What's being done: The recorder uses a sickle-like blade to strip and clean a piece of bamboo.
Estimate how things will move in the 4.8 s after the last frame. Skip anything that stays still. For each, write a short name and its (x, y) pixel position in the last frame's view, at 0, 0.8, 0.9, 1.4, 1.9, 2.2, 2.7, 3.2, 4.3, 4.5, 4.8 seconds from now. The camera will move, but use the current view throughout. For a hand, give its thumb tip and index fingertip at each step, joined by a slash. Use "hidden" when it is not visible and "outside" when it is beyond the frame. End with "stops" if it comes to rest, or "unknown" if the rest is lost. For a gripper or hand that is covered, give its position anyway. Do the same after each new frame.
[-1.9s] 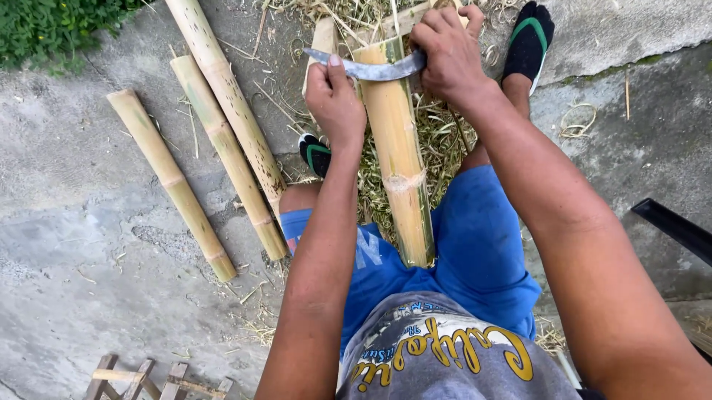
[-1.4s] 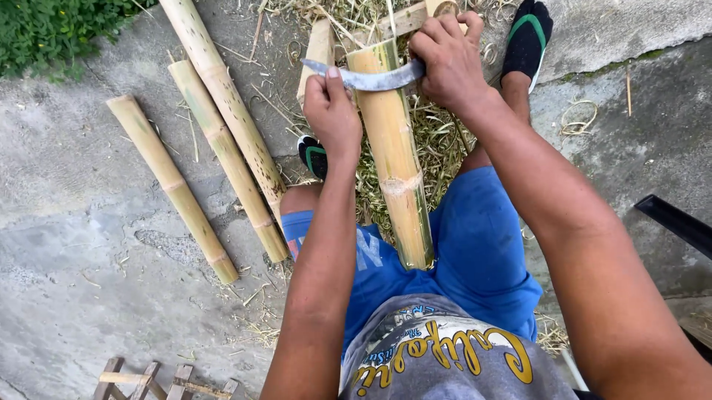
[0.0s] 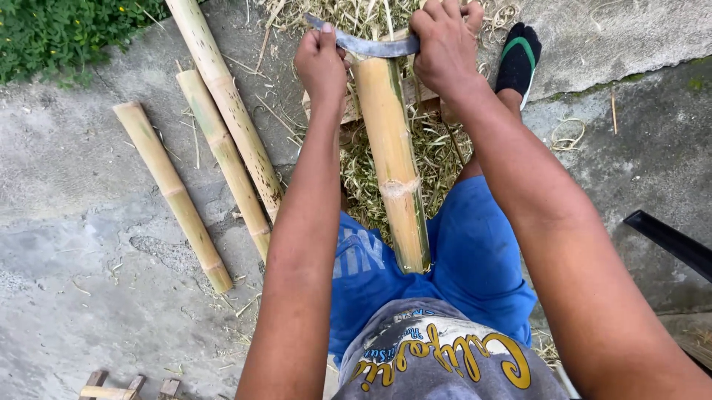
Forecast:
curved sickle blade: (389, 49) (457, 49) (466, 49) (476, 141) (422, 167) (400, 167) (387, 131) (391, 49) (381, 82) (388, 111) (389, 89)
thick bamboo piece with green streaks: (396, 168) (396, 168) (396, 168) (393, 163) (383, 190) (380, 174) stops
left hand: (325, 30)/(337, 49) (320, 50)/(332, 51) (346, 113)/(349, 109) (428, 202)/(379, 174) (400, 238)/(404, 207) (368, 173)/(363, 174) (341, 122)/(352, 129) (344, 47)/(351, 53) (334, 83)/(347, 95) (344, 105)/(355, 115) (339, 76)/(352, 86)

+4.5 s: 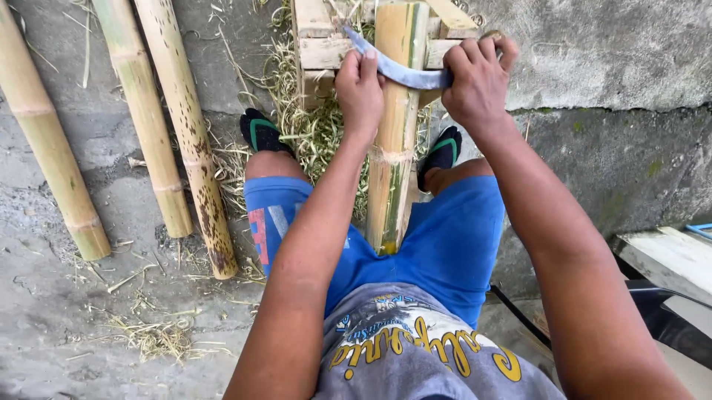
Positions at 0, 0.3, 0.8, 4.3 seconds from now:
curved sickle blade: (416, 79) (416, 57) (419, 79) hidden
left hand: (371, 59)/(379, 74) (367, 26)/(378, 42) (372, 43)/(379, 61) (366, 18)/(362, 44)
right hand: (459, 71)/(454, 70) (465, 47)/(457, 47) (459, 69)/(455, 67) (432, 50)/(433, 58)

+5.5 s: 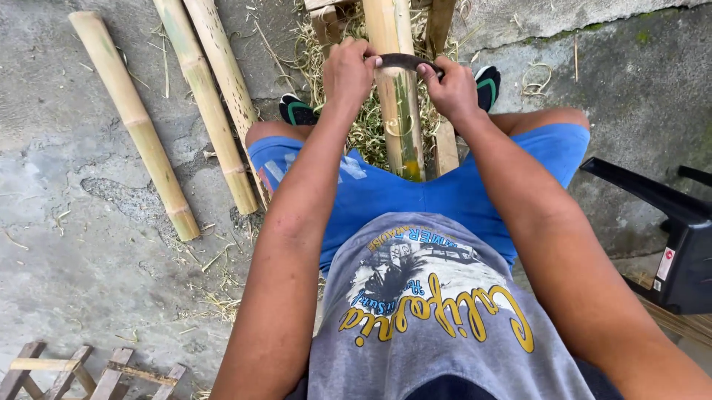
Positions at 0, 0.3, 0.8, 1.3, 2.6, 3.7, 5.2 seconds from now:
curved sickle blade: (407, 61) (403, 79) (411, 141) (398, 65) (400, 53) (409, 125) (398, 112)
left hand: (377, 64)/(371, 65) (372, 76)/(364, 80) (381, 140)/(377, 144) (371, 69)/(361, 73) (374, 55)/(365, 55) (384, 130)/(376, 129) (371, 119)/(366, 119)
right hand: (421, 69)/(434, 78) (415, 83)/(429, 88) (427, 137)/(437, 139) (412, 69)/(426, 72) (415, 59)/(422, 68) (423, 129)/(428, 137) (413, 116)/(420, 121)

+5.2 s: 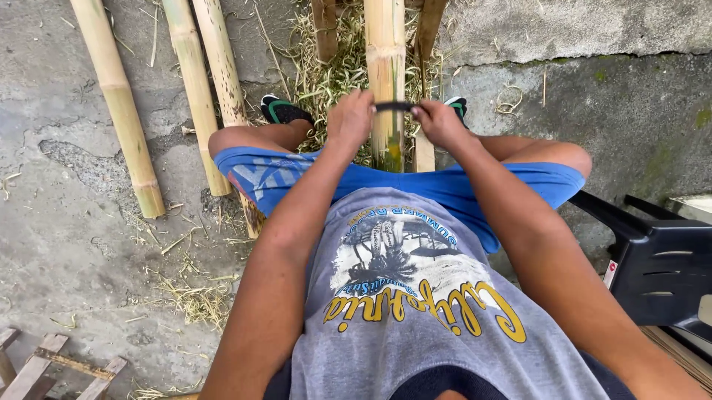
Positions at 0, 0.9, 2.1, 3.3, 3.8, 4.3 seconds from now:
curved sickle blade: (399, 106) (405, 148) (406, 119) (408, 102) (401, 176) (402, 72)
left hand: (374, 108)/(368, 108) (379, 145)/(376, 148) (378, 123)/(372, 126) (381, 105)/(377, 101) (376, 172)/(373, 172) (372, 75)/(366, 75)
right hand: (414, 112)/(418, 118) (417, 151)/(421, 155) (416, 126)/(423, 130) (417, 106)/(423, 109) (412, 174)/(413, 174) (417, 81)/(420, 86)

